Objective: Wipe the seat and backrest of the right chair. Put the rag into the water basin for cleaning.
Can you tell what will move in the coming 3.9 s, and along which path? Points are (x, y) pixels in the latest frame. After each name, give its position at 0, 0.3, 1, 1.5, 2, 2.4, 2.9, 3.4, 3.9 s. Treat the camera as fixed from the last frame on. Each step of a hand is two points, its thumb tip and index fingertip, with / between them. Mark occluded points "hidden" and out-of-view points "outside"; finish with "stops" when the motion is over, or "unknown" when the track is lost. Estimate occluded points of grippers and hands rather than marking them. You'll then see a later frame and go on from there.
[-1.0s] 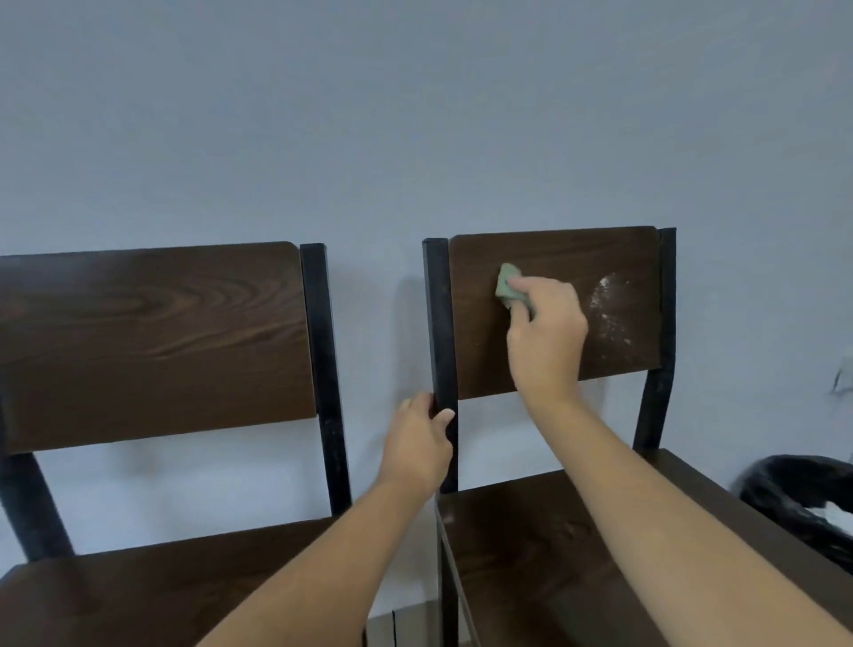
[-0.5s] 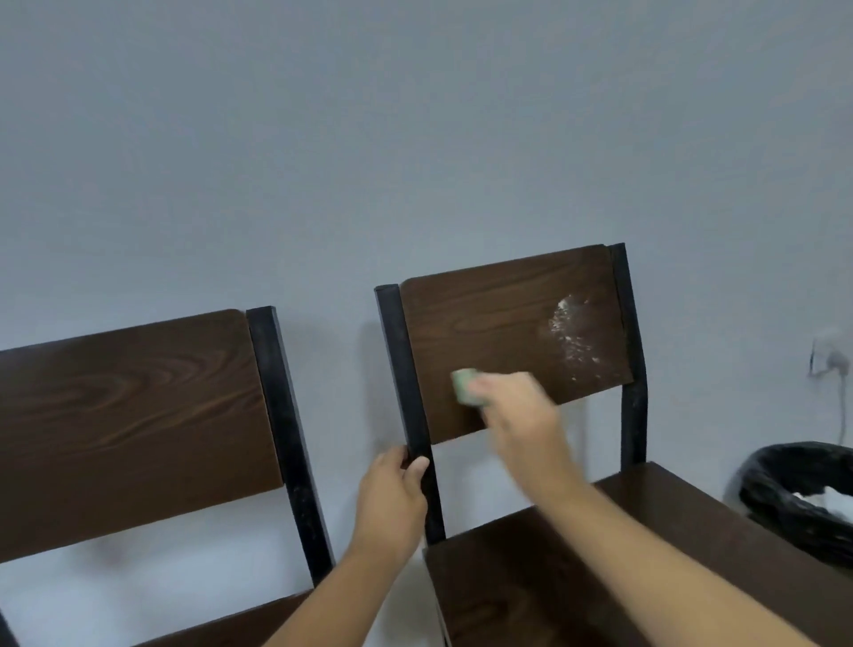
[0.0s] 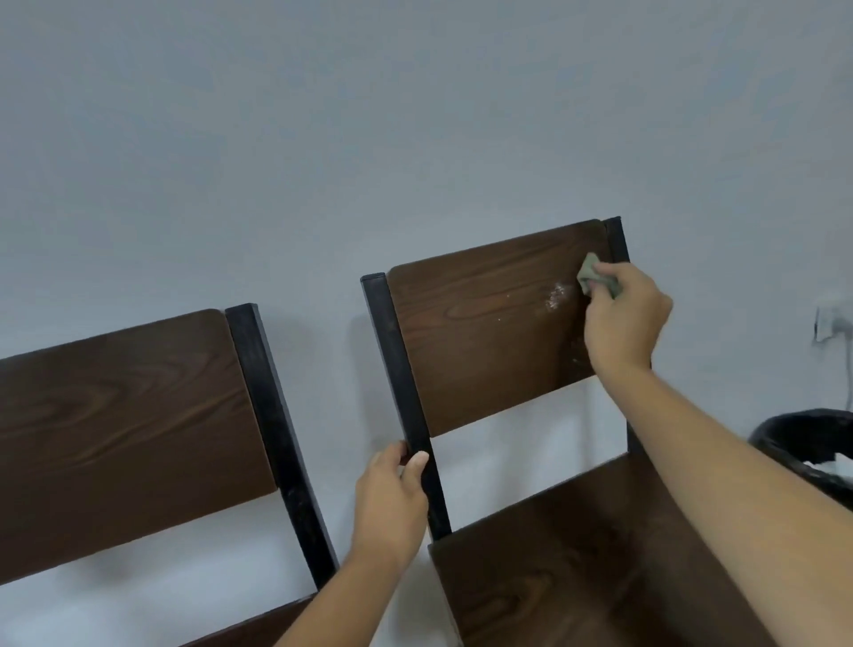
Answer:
small green rag: (593, 275) (589, 298) (622, 354) (541, 411) (591, 252) (426, 347) (459, 461) outside hidden
left hand: (417, 451)/(406, 439) (420, 446)/(404, 430) (419, 453)/(409, 443) (418, 460)/(406, 449) (419, 452)/(411, 442) (416, 452)/(401, 438) (413, 479)/(401, 462) outside unknown
right hand: (603, 284)/(600, 266) (598, 308)/(595, 287) (621, 363)/(624, 343) (564, 441)/(559, 392) (621, 236)/(605, 248) (445, 326)/(443, 328) (470, 460)/(470, 448) outside unknown

